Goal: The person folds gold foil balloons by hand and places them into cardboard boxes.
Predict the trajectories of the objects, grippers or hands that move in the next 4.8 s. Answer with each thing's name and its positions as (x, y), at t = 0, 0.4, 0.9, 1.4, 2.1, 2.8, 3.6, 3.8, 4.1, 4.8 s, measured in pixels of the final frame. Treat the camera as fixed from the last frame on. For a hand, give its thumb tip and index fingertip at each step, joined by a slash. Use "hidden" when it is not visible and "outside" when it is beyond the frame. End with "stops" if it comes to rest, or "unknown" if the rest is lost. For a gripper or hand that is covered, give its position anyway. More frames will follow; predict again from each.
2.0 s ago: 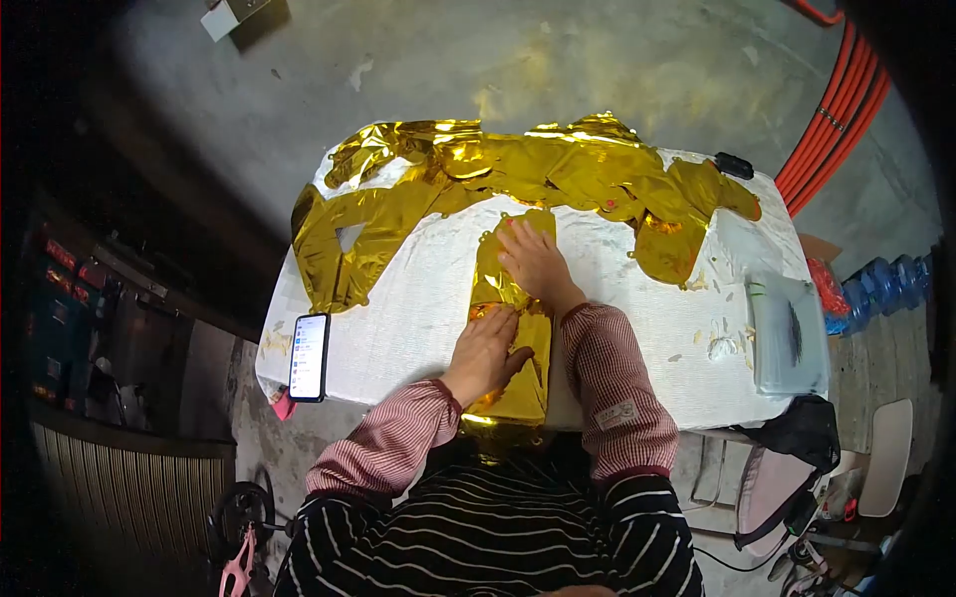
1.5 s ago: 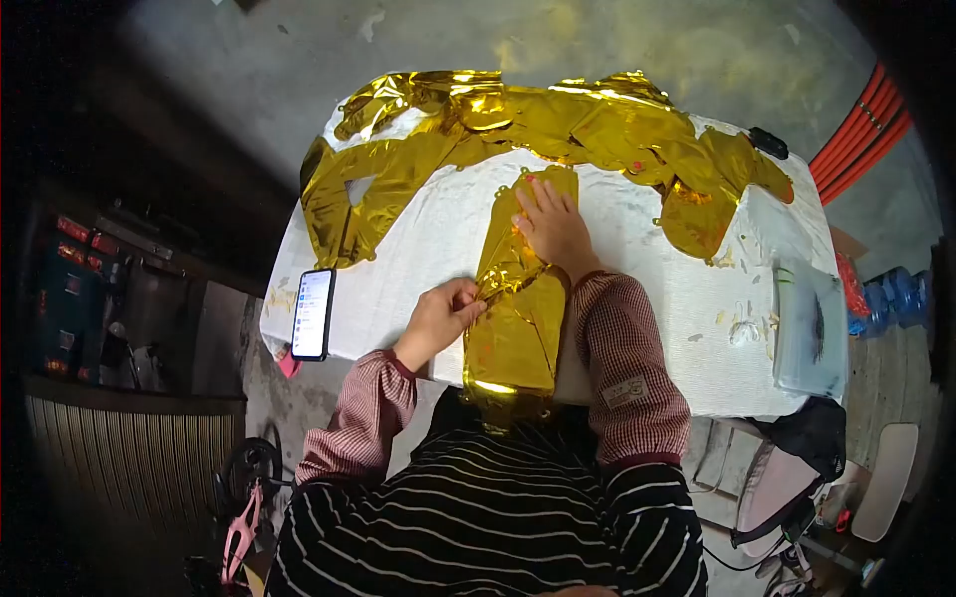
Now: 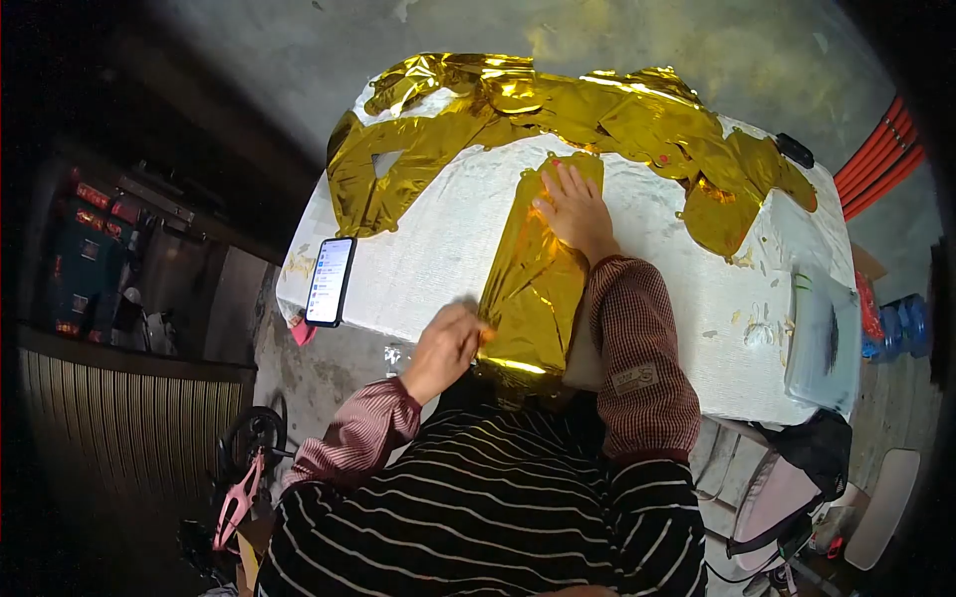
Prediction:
left hand: (473, 332)/(477, 325) (490, 272)/(500, 241) (509, 290)/(513, 241) (530, 292)/(522, 239) (533, 291)/(525, 238) (535, 295)/(525, 244) (503, 370)/(511, 310) (473, 418)/(493, 373) (487, 292)/(502, 261) (521, 301)/(545, 258)
right hand: (537, 202)/(546, 172) (539, 204)/(545, 173) (560, 175)/(573, 154) (648, 163)/(622, 158) (593, 209)/(607, 216) (551, 195)/(555, 180) (535, 212)/(543, 178) (535, 213)/(543, 178) (536, 211)/(543, 178) (548, 212)/(545, 186)

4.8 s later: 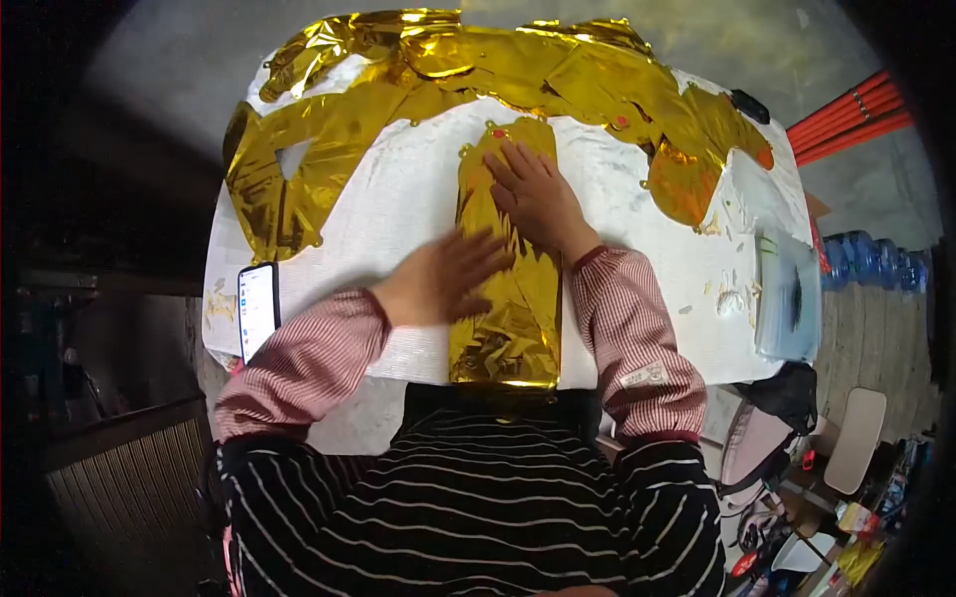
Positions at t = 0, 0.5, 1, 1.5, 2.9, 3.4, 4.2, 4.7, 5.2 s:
left hand: (487, 308)/(508, 255) (497, 251)/(517, 224) (524, 205)/(546, 187) (525, 210)/(547, 187) (441, 301)/(456, 269) (452, 303)/(461, 265) (452, 300)/(461, 259) (433, 305)/(462, 256) (439, 275)/(466, 261)
right hand: (499, 194)/(491, 163) (499, 187)/(493, 154) (523, 283)/(504, 242) (578, 426)/(569, 371) (536, 261)/(526, 230) (458, 242)/(450, 212) (566, 313)/(567, 286) (525, 318)/(508, 305) (568, 316)/(559, 287)

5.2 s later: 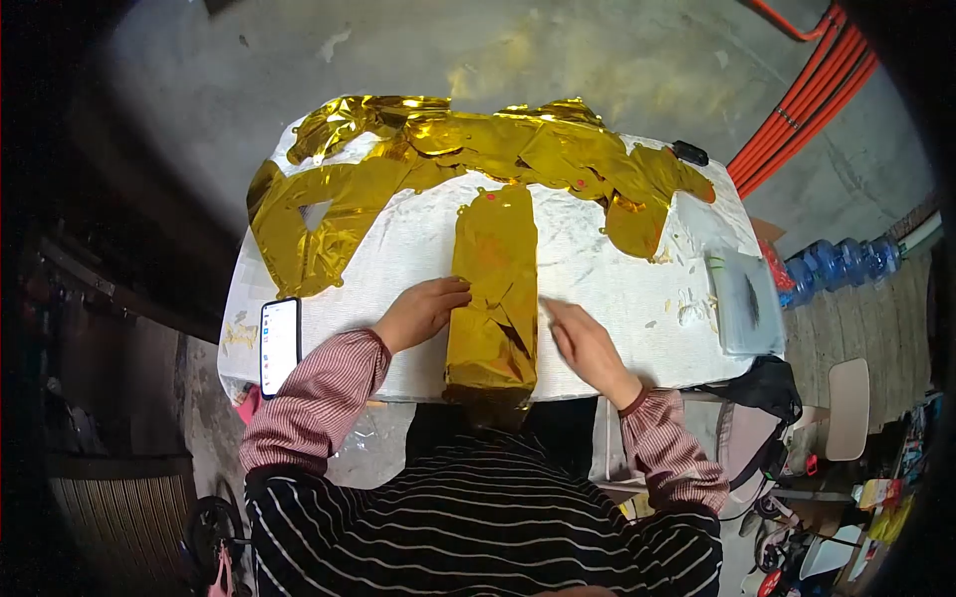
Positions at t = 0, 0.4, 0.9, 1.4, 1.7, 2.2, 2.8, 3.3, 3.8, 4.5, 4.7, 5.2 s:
gold foil balloon: (493, 301) (491, 299) (492, 298) (492, 294) (491, 265) (505, 259) (494, 293) (494, 291) (500, 294) (499, 295) (499, 297) (488, 240)
left hand: (444, 309)/(466, 296) (446, 305)/(464, 295) (442, 305)/(464, 292) (447, 299)/(470, 290) (455, 263)/(463, 268) (465, 277)/(461, 290) (468, 319)/(472, 331) (507, 315)/(499, 285) (468, 325)/(458, 285) (471, 316)/(461, 278) (471, 317)/(461, 279) (448, 265)/(445, 244)
right hand: (551, 329)/(542, 307) (532, 312)/(510, 294) (512, 308)/(496, 281) (517, 311)/(498, 289) (520, 281)/(507, 266) (531, 290)/(528, 277) (512, 327)/(521, 286) (508, 326)/(517, 288) (479, 320)/(477, 287) (539, 276)/(549, 257) (534, 289)/(543, 279) (508, 256)/(502, 243)

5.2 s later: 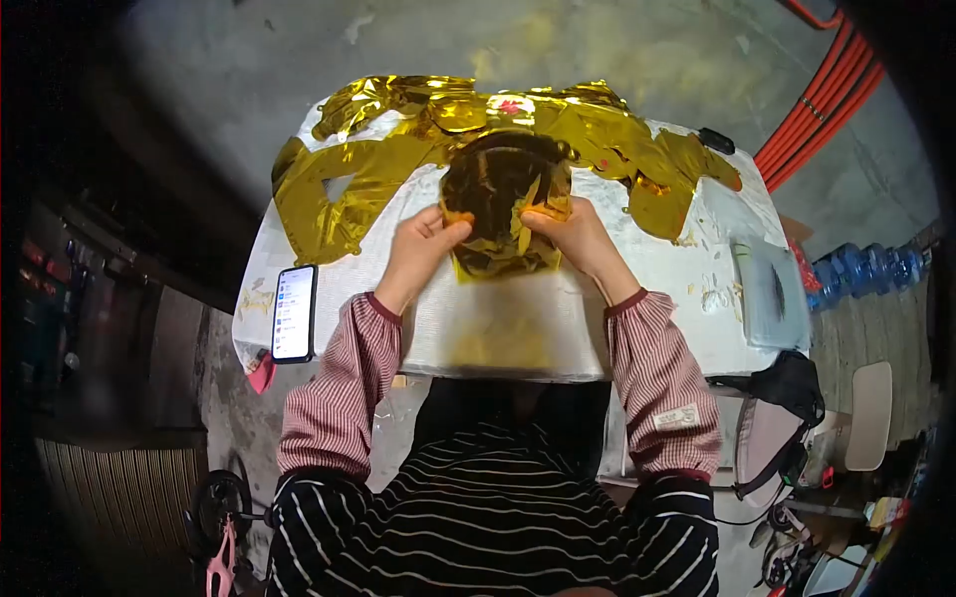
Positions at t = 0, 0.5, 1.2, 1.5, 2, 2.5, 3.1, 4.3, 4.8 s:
gold foil balloon: (505, 206) (516, 342) (518, 310) stops
left hand: (464, 230)/(462, 211) (462, 361)/(491, 346) (487, 324)/(476, 330) (487, 329)/(477, 336) (487, 326)/(478, 312) (483, 322)/(473, 311) (471, 320)/(464, 301) (512, 301)/(505, 293) (502, 293)/(490, 301)
right hand: (524, 222)/(519, 210) (556, 379)/(539, 356) (557, 331)/(567, 312) (557, 333)/(572, 304) (555, 335)/(569, 303) (514, 357)/(523, 311) (507, 367)/(519, 314) (503, 370)/(528, 314) (510, 365)/(536, 312)

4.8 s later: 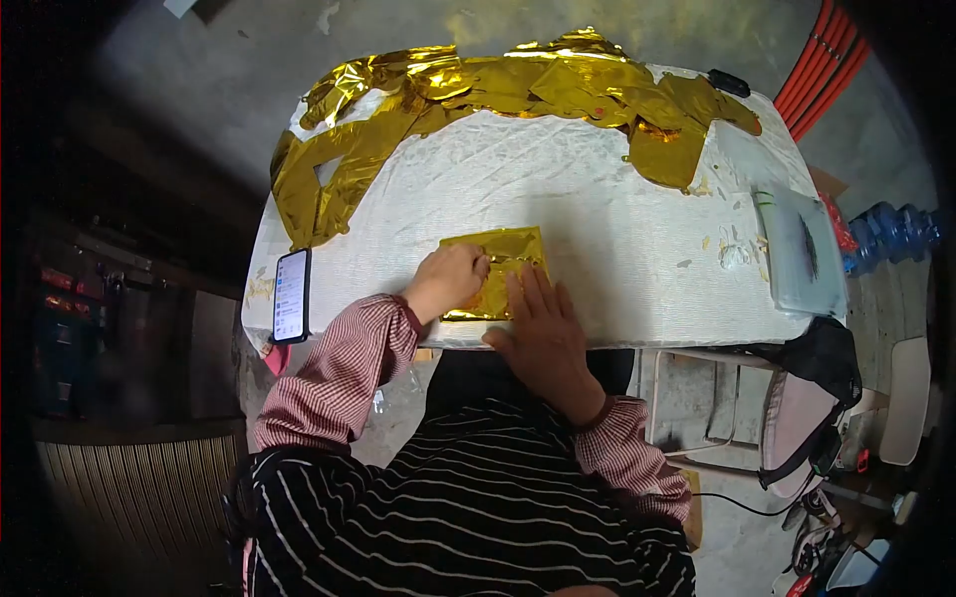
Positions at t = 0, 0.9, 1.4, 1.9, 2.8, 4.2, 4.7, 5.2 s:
left hand: (485, 258)/(475, 267) (473, 271)/(471, 268) (454, 305)/(452, 278) (483, 311)/(474, 263) (481, 307)/(469, 260) (492, 270)/(469, 233) (473, 340)/(476, 295) (457, 328)/(474, 306)
right hand: (492, 334)/(515, 275) (498, 300)/(498, 261) (500, 300)/(499, 261) (502, 300)/(500, 260) (499, 272)/(504, 226) (492, 277)/(501, 236) stops

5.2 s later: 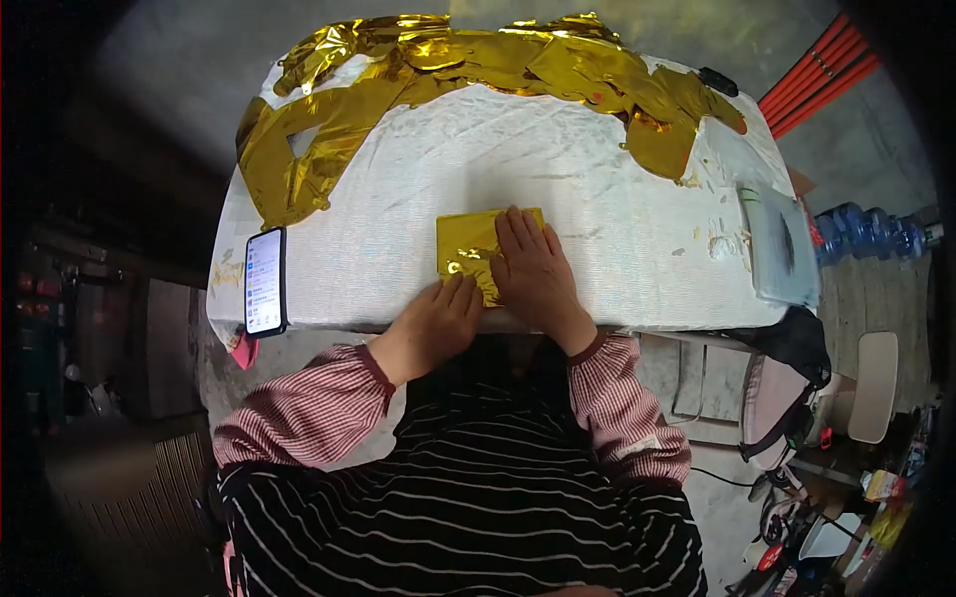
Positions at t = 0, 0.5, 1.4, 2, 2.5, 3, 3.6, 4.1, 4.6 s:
gold foil balloon: (491, 258) (495, 260) (536, 240) (552, 269) (542, 326) (533, 312) (477, 242) (451, 241) (469, 223)
left hand: (459, 314)/(477, 290) (454, 296)/(462, 282) (522, 241)/(537, 233) (545, 288)/(561, 274) (532, 327)/(548, 316) (523, 328)/(537, 317) (455, 250)/(469, 236) (428, 250)/(441, 242) (447, 244)/(465, 245)
right hand: (497, 257)/(505, 215) (504, 306)/(496, 280) (587, 253)/(575, 238) (597, 258)/(593, 243) (569, 271)/(565, 245) (626, 261)/(636, 233) (763, 246)/(774, 239) (619, 352)/(570, 347) (384, 443)/(354, 458)

